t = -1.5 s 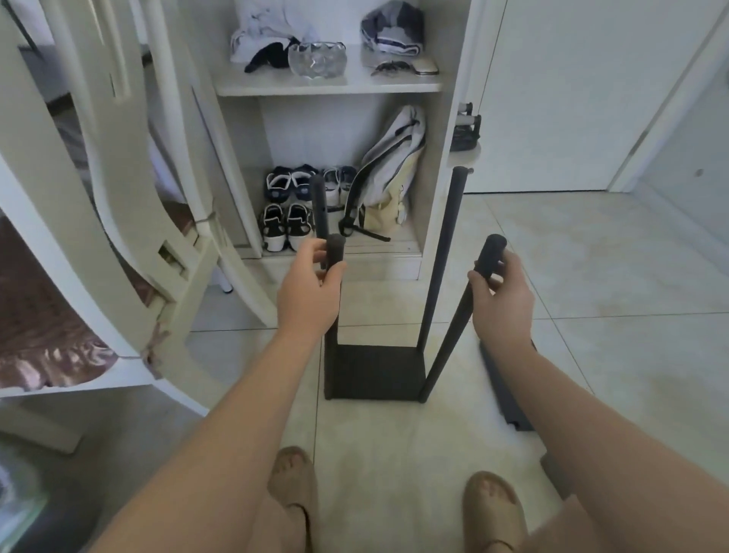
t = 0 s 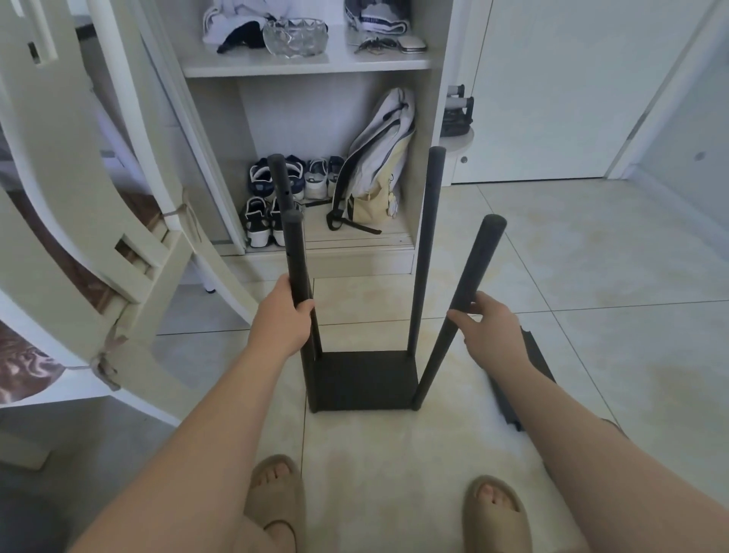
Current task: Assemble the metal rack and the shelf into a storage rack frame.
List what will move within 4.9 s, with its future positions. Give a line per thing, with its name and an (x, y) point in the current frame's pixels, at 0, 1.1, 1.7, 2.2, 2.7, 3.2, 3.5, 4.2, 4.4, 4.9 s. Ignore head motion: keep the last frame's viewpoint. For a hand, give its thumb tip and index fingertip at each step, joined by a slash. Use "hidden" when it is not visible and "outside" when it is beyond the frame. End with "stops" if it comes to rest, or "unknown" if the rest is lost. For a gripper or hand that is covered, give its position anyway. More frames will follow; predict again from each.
black shelf panel with notched corners: (524, 376) (524, 376) (522, 377) (563, 343) outside (587, 140) (413, 174) (394, 157) (382, 156) (384, 160)
left hand: (309, 296)/(302, 280) (521, 424)/(504, 398) (514, 404)/(505, 398) (535, 370)/(529, 352) (667, 333)/(674, 288) (391, 192)/(423, 120) (275, 196)/(289, 144) (360, 202)/(367, 221) (355, 200)/(356, 209) (360, 189)/(358, 205)
right hand: (452, 307)/(458, 296) (537, 368)/(544, 348) (538, 379)/(549, 378) (590, 354)/(600, 349) outside (719, 172)/(715, 176) (490, 198)/(497, 211) (416, 209)/(419, 205) (410, 211)/(406, 208) (423, 194)/(411, 200)

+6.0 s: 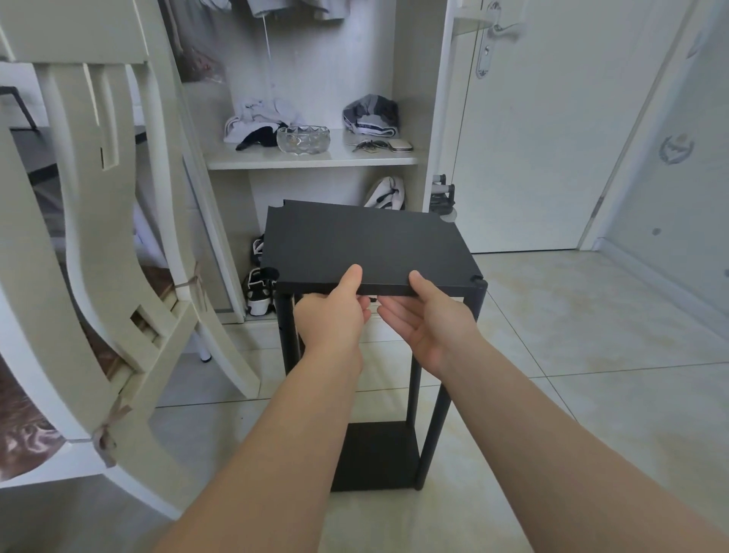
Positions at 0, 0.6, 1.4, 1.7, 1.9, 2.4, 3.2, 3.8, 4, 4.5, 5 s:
black metal rack frame with four poles: (374, 410) (374, 410) (374, 410) (374, 410) (374, 410) (374, 410) (374, 410) (374, 410) (374, 410) (356, 402) (345, 406)
black shelf panel with notched corners: (370, 245) (355, 253) (394, 266) (404, 274) (398, 282) (380, 289) (359, 299) (352, 305) (354, 308) (345, 308) (329, 308)
left hand: (355, 267)/(347, 277) (346, 269)/(345, 286) (381, 281)/(373, 293) (387, 287)/(380, 299) (383, 292)/(373, 307) (363, 303)/(353, 316) (338, 320)/(331, 332) (334, 327)/(326, 340) (337, 330)/(328, 343) (330, 329)/(322, 344) (319, 331)/(310, 346)
right hand: (404, 276)/(395, 283) (395, 279)/(386, 287) (427, 291)/(423, 299) (431, 297)/(427, 303) (426, 299)/(425, 307) (404, 309)/(401, 316) (385, 321)/(379, 328) (446, 318)/(448, 338) (484, 300)/(514, 299) (448, 292)/(453, 302) (435, 271)/(438, 294)

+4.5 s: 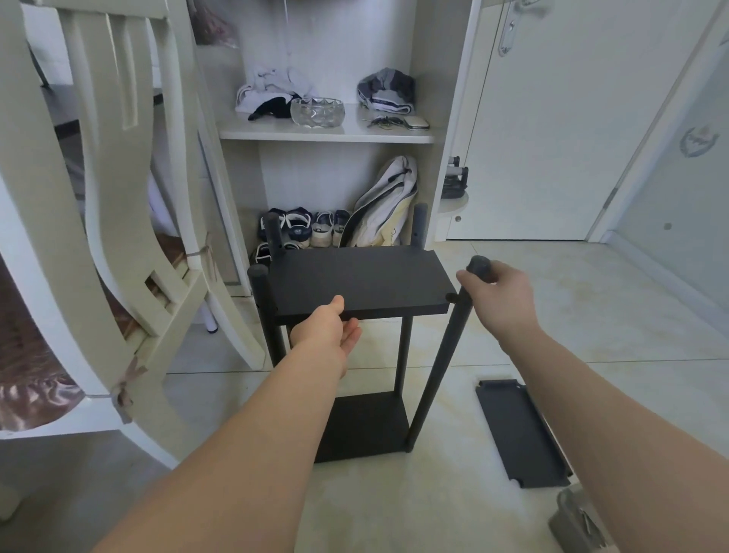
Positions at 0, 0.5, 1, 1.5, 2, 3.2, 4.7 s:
black metal rack frame with four poles: (362, 376) (342, 381) (355, 355) (357, 353) (364, 363) (358, 382) (358, 382)
black shelf panel with notched corners: (360, 282) (345, 281) (356, 282) (353, 279) (368, 281) (369, 317) (368, 359)
left hand: (344, 302)/(336, 316) (334, 303)/(324, 317) (340, 304)/(334, 319) (338, 301)/(330, 314) (351, 301)/(341, 313) (352, 337)/(343, 348) (312, 405)/(264, 413)
right hand: (464, 270)/(468, 281) (455, 248)/(454, 272) (417, 194)/(402, 186) (425, 199)/(412, 204) (442, 216)/(445, 215) (399, 339)/(392, 348) (393, 382)/(386, 393)

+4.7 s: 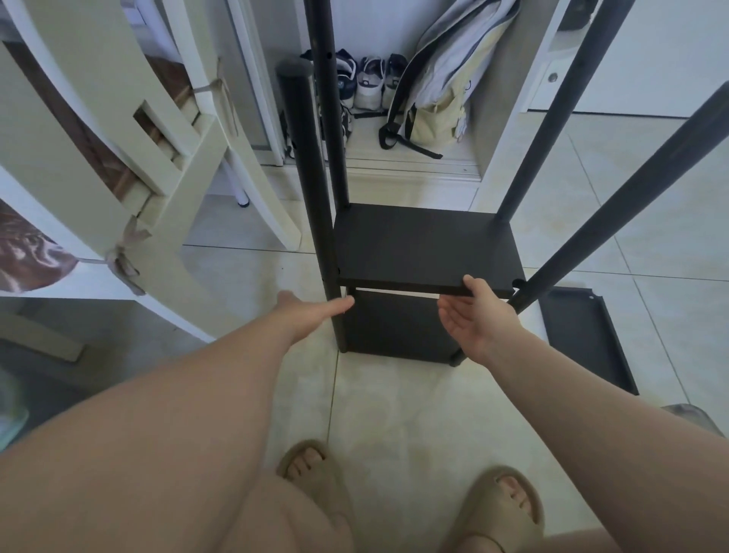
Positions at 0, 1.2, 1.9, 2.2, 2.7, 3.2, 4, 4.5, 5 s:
black metal rack frame with four poles: (416, 274) (481, 260) (476, 260) (447, 268) (423, 286) (415, 297) (416, 313) stops
black shelf panel with notched corners: (427, 247) (480, 236) (487, 273) (463, 278) (441, 289) (440, 295) (447, 308) (451, 314) (452, 312)
left hand: (354, 296)/(297, 299) (413, 207)/(416, 196) (502, 252)/(498, 201) (490, 285)/(473, 218) (469, 272)/(452, 275) (467, 283)/(447, 289) (471, 301)/(462, 305) (474, 309)/(466, 310) (473, 306)/(469, 309)
right hand: (459, 279)/(446, 291) (585, 240)/(565, 231) (609, 265)/(609, 238) (577, 283)/(568, 274) (546, 306)/(537, 298) (539, 328)/(534, 321) (553, 349)/(545, 343) (554, 358)/(547, 355) (552, 354)/(542, 347)

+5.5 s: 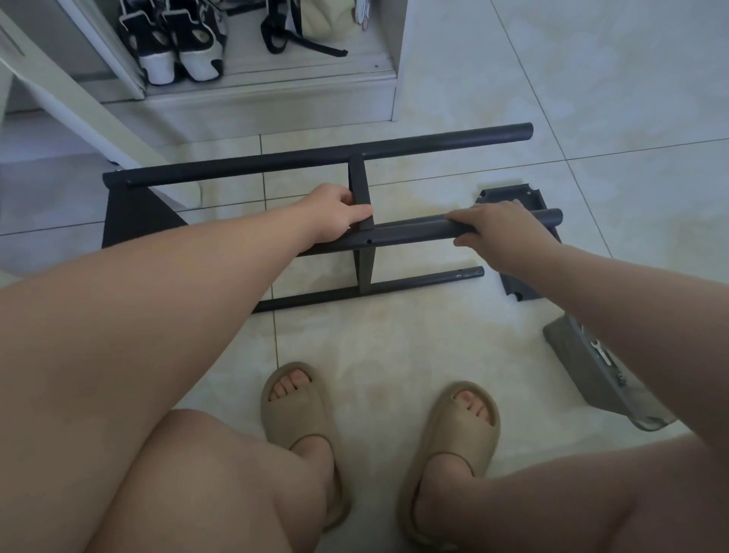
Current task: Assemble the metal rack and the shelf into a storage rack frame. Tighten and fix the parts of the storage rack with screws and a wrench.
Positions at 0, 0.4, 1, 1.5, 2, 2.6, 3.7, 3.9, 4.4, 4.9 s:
black metal rack frame with four poles: (338, 234) (341, 228) (334, 219) (312, 212) (312, 212) (312, 212) (312, 212) (312, 212) (312, 212) (350, 218)
black shelf panel with notched corners: (362, 223) (364, 217) (358, 208) (353, 217) (353, 217) (353, 217) (353, 217) (353, 217) (353, 217) (365, 204)
translucent gray plastic hardware box: (604, 371) (604, 371) (604, 371) (604, 371) (604, 371) (638, 352) (614, 372) stops
silver screw: hidden hidden hidden hidden hidden hidden (661, 262) (610, 256) (490, 244) (379, 232)
left hand: (374, 207)/(367, 214) (374, 196)/(368, 206) (369, 186)/(366, 196) (450, 196)/(417, 172) (542, 296)/(526, 275) (580, 305)/(578, 305) (557, 251)/(548, 253) (489, 222)/(484, 232) (328, 189)/(327, 193) (374, 191)/(359, 214)
right hand: (461, 231)/(460, 229) (464, 221)/(465, 222) (457, 209)/(456, 208) (554, 272)/(555, 215) (627, 325)/(628, 286) (590, 354)/(587, 337) (676, 270)/(671, 270) (636, 229)/(610, 237) (401, 224)/(391, 222) (386, 242)/(390, 237)

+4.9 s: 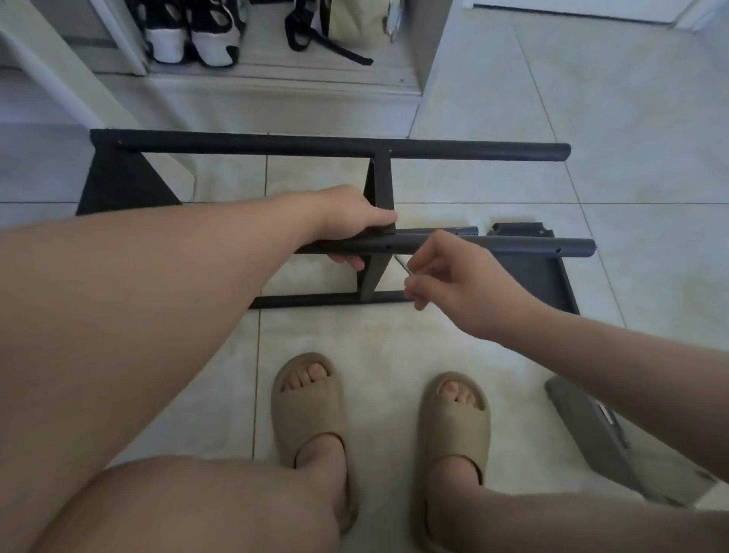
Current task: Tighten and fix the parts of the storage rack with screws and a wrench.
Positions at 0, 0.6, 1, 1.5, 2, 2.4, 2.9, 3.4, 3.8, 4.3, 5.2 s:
black shelf panel with notched corners: (378, 226) (388, 227) (387, 230) (387, 230) (386, 230) (386, 230) (387, 230) (387, 232) (408, 257) stops
left hand: (397, 215)/(375, 238) (413, 221)/(399, 240) (412, 216)/(397, 242) (411, 217)/(395, 245) (411, 216)/(395, 245) (410, 216)/(394, 246) (410, 215)/(394, 247) (407, 217)/(387, 242) (442, 201)/(430, 185) (608, 354)/(596, 353) (571, 399)/(574, 402)
right hand: (409, 278)/(415, 273) (411, 264)/(421, 268) (407, 261)/(415, 266) (404, 258)/(411, 266) (402, 254)/(412, 262) (398, 254)/(409, 261) (402, 254)/(416, 257) (404, 249)/(409, 243) (499, 300)/(497, 255) (631, 397)/(622, 376) (568, 394)/(556, 384)

